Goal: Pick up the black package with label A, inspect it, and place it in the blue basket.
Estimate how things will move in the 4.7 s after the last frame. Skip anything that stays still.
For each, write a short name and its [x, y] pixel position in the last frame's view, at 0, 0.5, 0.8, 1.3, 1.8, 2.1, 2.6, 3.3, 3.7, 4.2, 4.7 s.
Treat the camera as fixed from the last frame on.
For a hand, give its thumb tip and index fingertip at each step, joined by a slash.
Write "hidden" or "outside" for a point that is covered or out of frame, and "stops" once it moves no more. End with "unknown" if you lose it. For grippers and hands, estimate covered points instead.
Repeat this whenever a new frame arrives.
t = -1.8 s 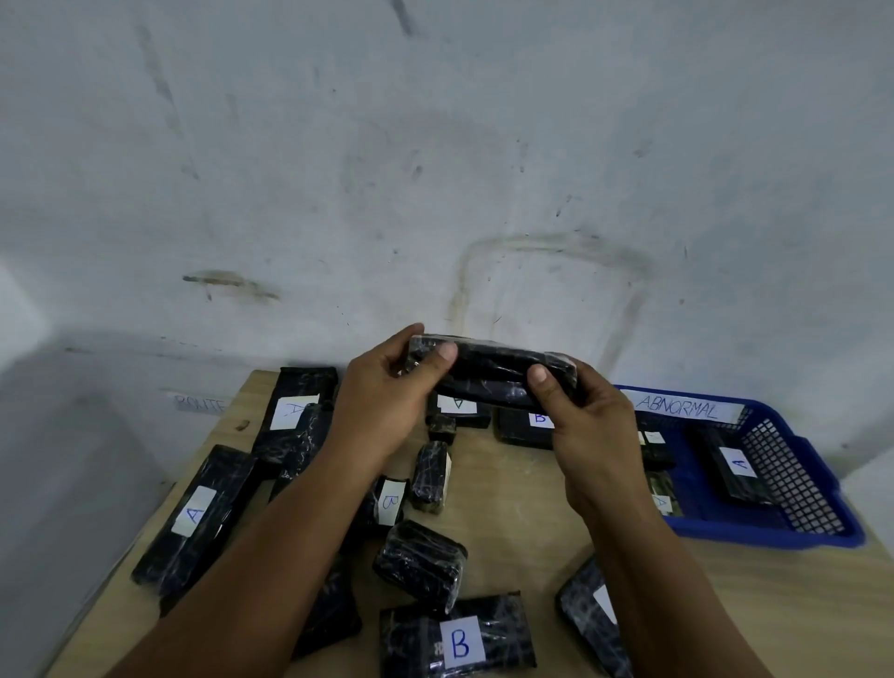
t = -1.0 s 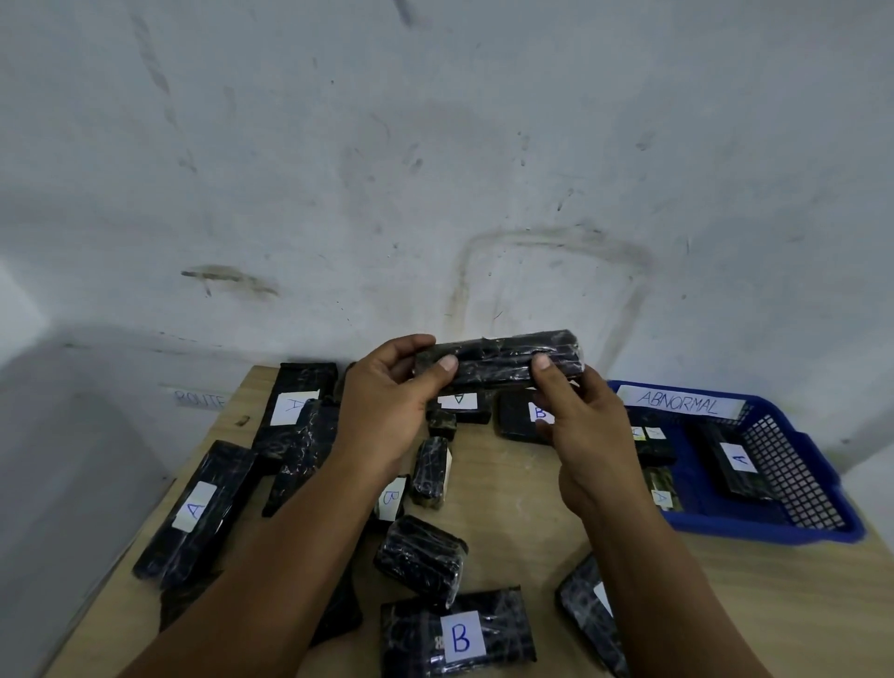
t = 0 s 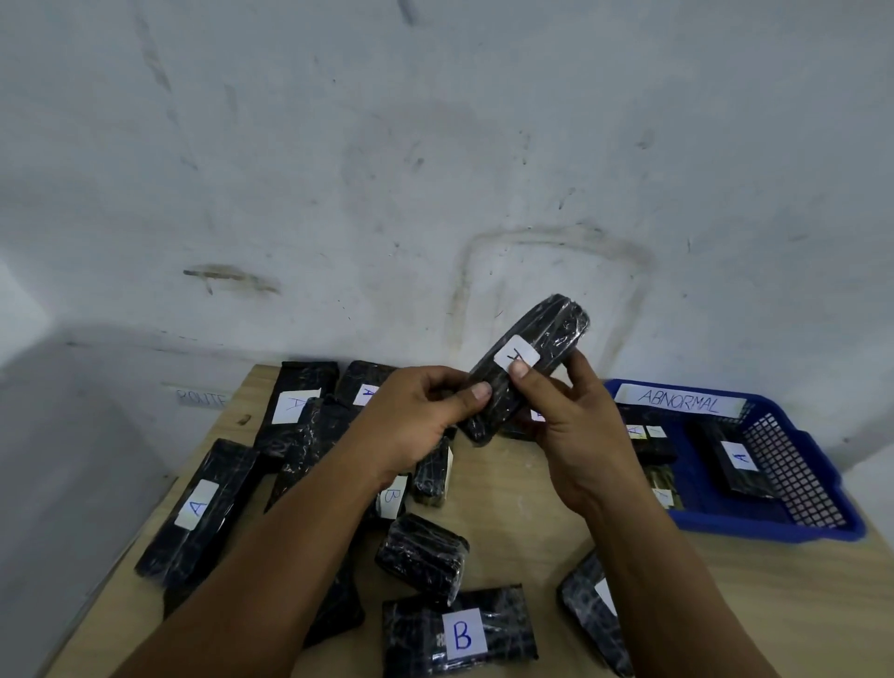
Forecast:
long narrow black package labeled A: [522, 366] [521, 395] [509, 397] [498, 384] [507, 388] [505, 376] [500, 415] [508, 394] [505, 393] [523, 418] [667, 446]
left hand: [486, 387]/[489, 387] [503, 407]/[505, 380] [502, 408]/[502, 363] [491, 408]/[489, 349] [491, 409]/[494, 353] [460, 369]/[467, 318] [492, 419]/[498, 376] [493, 406]/[500, 355] [462, 379]/[482, 346] [476, 363]/[476, 362] [563, 457]/[549, 439]
right hand: [514, 367]/[518, 345] [529, 358]/[521, 352] [515, 369]/[511, 347] [521, 366]/[503, 354] [549, 331]/[511, 368] [513, 405]/[497, 389] [514, 372]/[504, 363] [527, 367]/[509, 370] [508, 408]/[496, 373] [499, 434]/[518, 404] [632, 454]/[659, 435]

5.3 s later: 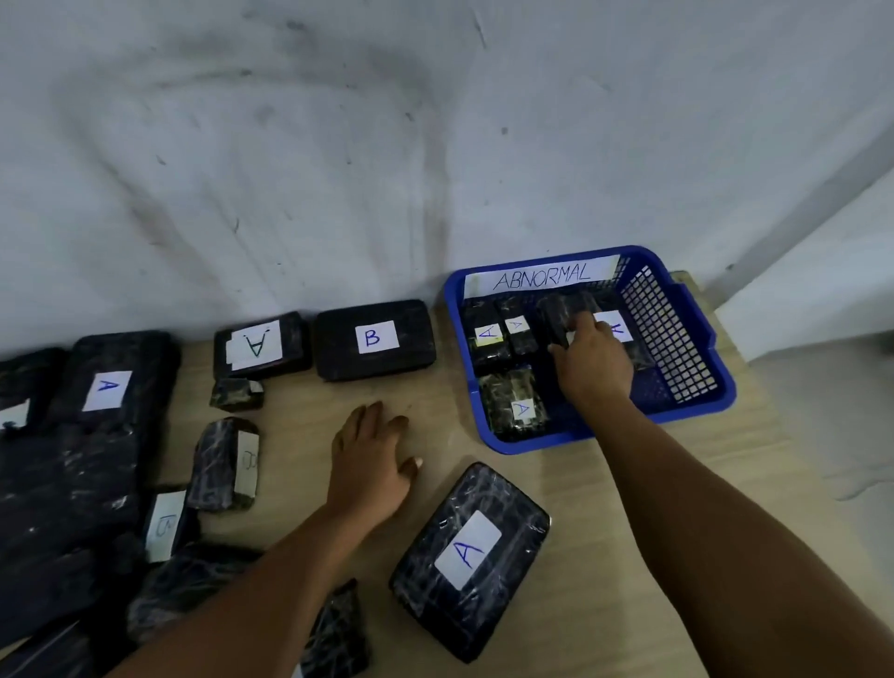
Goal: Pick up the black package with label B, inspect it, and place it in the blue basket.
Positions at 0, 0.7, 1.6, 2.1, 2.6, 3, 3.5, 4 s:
long narrow black package labeled A: [570, 324] [553, 318] [516, 398] stops
chunky black package with large B label: [225, 464] [225, 464] [169, 396] [60, 349] [8, 387] [35, 379] [55, 406] [43, 398]
left hand: [419, 457]/[404, 418] [387, 457]/[375, 424] [93, 483]/[54, 379] outside outside outside outside outside
right hand: [553, 346]/[576, 332] [531, 318]/[558, 302] [175, 447]/[218, 354] outside outside outside outside outside

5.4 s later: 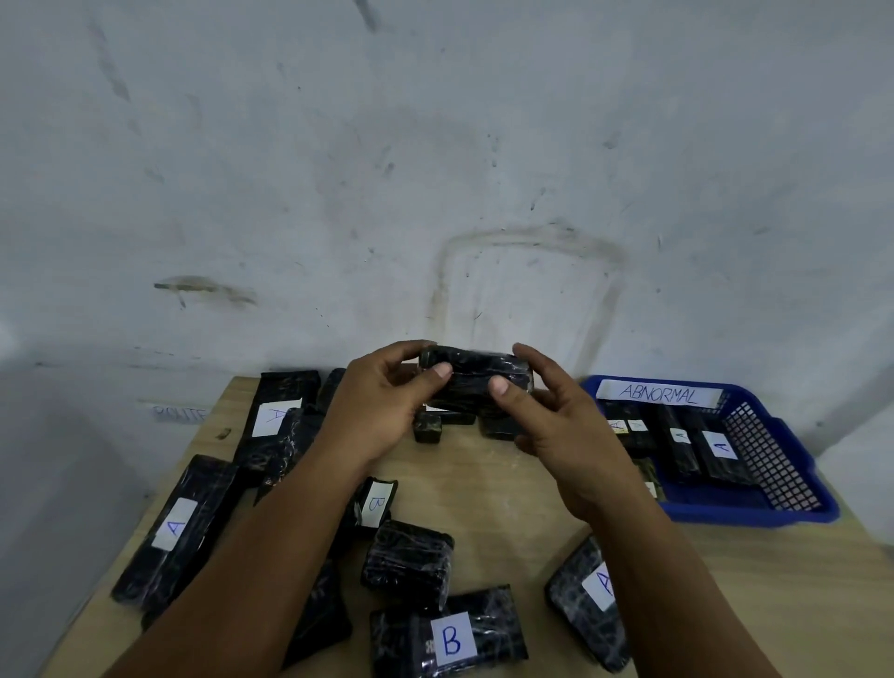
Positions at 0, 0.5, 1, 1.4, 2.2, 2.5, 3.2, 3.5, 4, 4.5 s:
chunky black package with large B label: [475, 377] [476, 383] [473, 381] [481, 403] [482, 399] [470, 394] [459, 406] [473, 421] [484, 408] [494, 427]
left hand: [448, 365]/[448, 348] [446, 364]/[443, 353] [448, 364]/[453, 357] [454, 372]/[454, 366] [471, 383]/[468, 362] [452, 392]/[455, 372] [440, 372]/[450, 367] [460, 406]/[453, 351] [476, 434]/[474, 373] [470, 416]/[481, 380]
right hand: [497, 387]/[504, 341] [505, 358]/[506, 357] [505, 370]/[512, 356] [500, 384]/[521, 347] [510, 378]/[499, 363] [491, 400]/[488, 366] [475, 427]/[474, 400] [479, 409]/[471, 383] [493, 397]/[480, 390] [505, 436]/[502, 399]

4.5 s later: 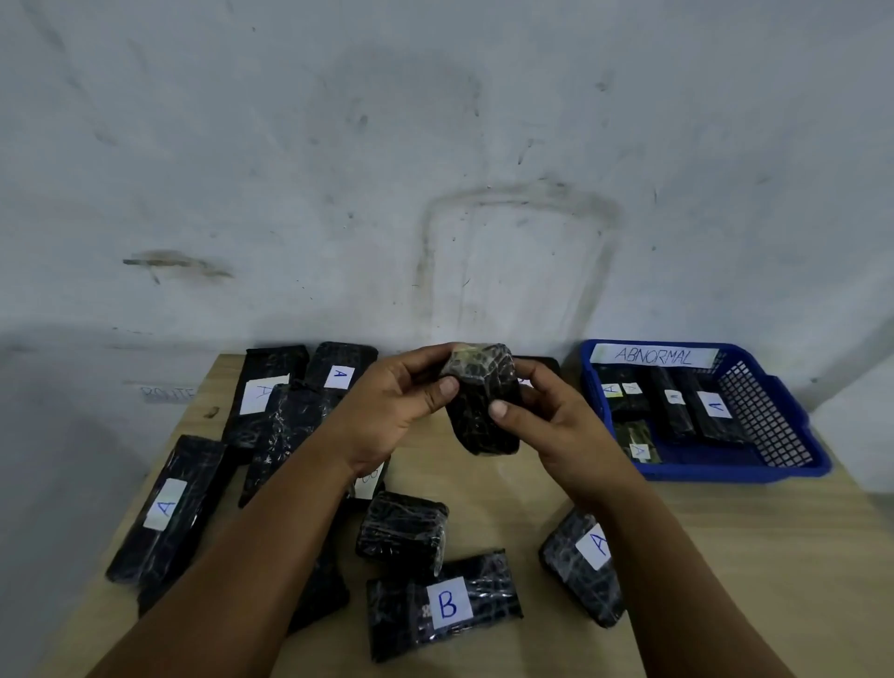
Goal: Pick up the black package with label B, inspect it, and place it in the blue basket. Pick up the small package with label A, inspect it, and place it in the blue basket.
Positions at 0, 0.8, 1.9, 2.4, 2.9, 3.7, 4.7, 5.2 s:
chunky black package with large B label: [482, 397] [657, 422] [692, 452] [703, 454] stops
small dark package labeled A: [419, 402] [419, 402] [419, 402] [418, 399] [426, 390] [478, 307] [478, 313] [475, 332]
left hand: [455, 387]/[467, 348] [556, 459]/[548, 444] [536, 489]/[535, 463] [436, 424]/[431, 408] [439, 384]/[423, 377] [466, 314]/[481, 288] [459, 340]/[467, 290] [467, 345]/[451, 288]
right hand: [493, 406]/[489, 368] [660, 446]/[665, 425] [684, 429]/[712, 469] [491, 456]/[499, 434] [480, 467]/[492, 440] [497, 320]/[486, 291] [509, 308]/[490, 287] [488, 339]/[476, 313]

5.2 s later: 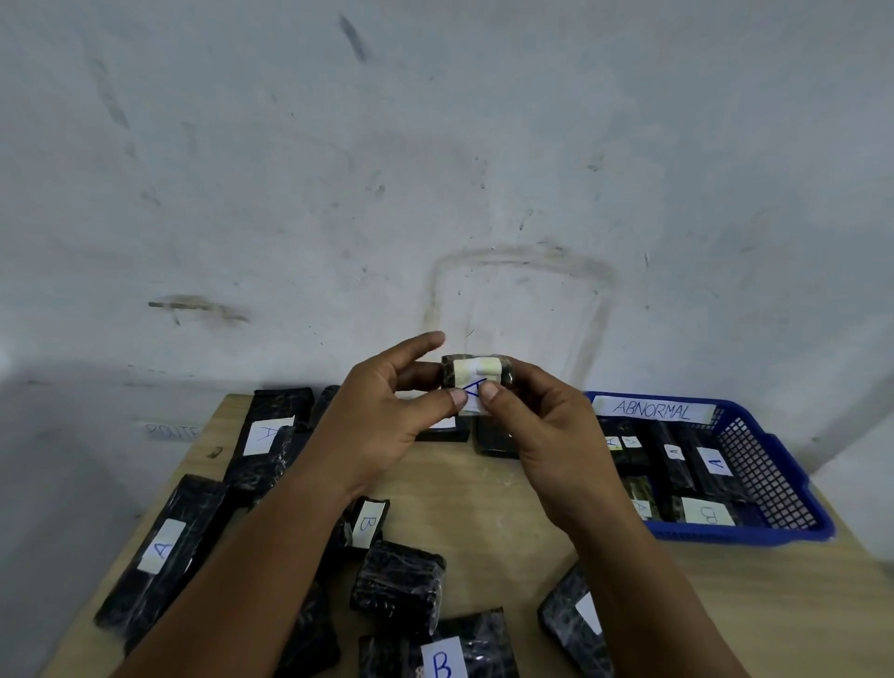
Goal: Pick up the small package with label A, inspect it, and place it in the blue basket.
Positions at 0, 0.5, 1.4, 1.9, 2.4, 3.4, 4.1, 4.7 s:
small dark package labeled A: [476, 383] [470, 395] [476, 386] [476, 388] [476, 393] [493, 407] [670, 492] [766, 513]
left hand: [469, 396]/[455, 342] [462, 397]/[466, 366] [451, 410]/[446, 396] [462, 403]/[459, 371] [457, 431]/[454, 366] [480, 411]/[481, 393] [595, 503]/[589, 493] [575, 523]/[565, 513]
right hand: [487, 390]/[477, 366] [478, 394]/[483, 368] [482, 386]/[479, 367] [483, 393]/[479, 361] [492, 376]/[475, 375] [510, 407]/[521, 392] [652, 504]/[657, 496] [761, 513]/[781, 510]

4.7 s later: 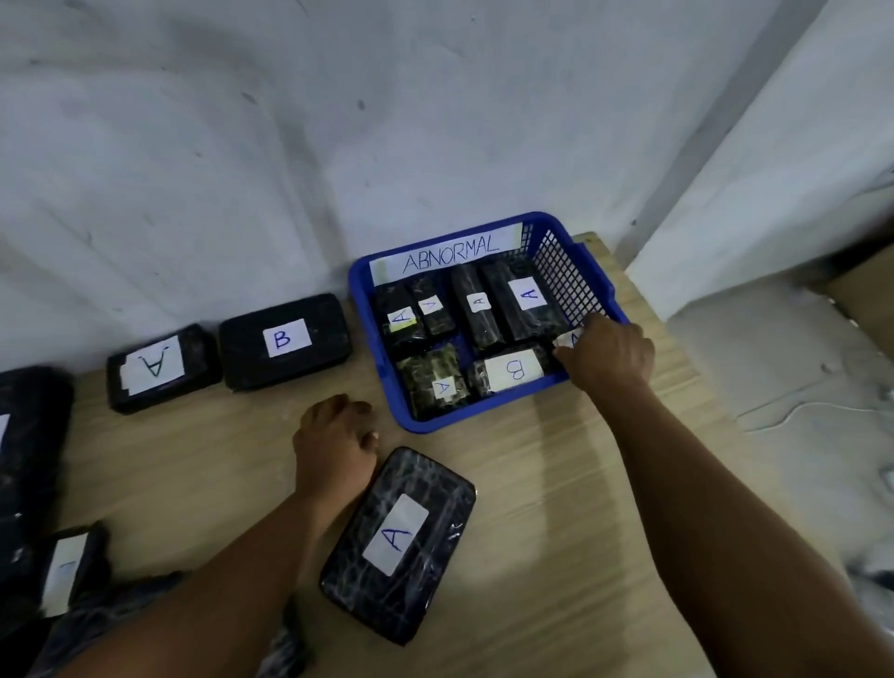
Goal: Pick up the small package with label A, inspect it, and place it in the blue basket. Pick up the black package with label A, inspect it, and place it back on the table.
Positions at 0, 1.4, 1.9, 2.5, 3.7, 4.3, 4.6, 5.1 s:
flat black package with dark green A label: [162, 368] [159, 366] [136, 384] outside outside outside outside outside
left hand: [370, 433]/[365, 420] [163, 366]/[124, 400] [132, 387]/[113, 384] outside outside unknown
right hand: [566, 345]/[587, 333] [229, 509]/[255, 448] [209, 495]/[243, 436] outside outside unknown

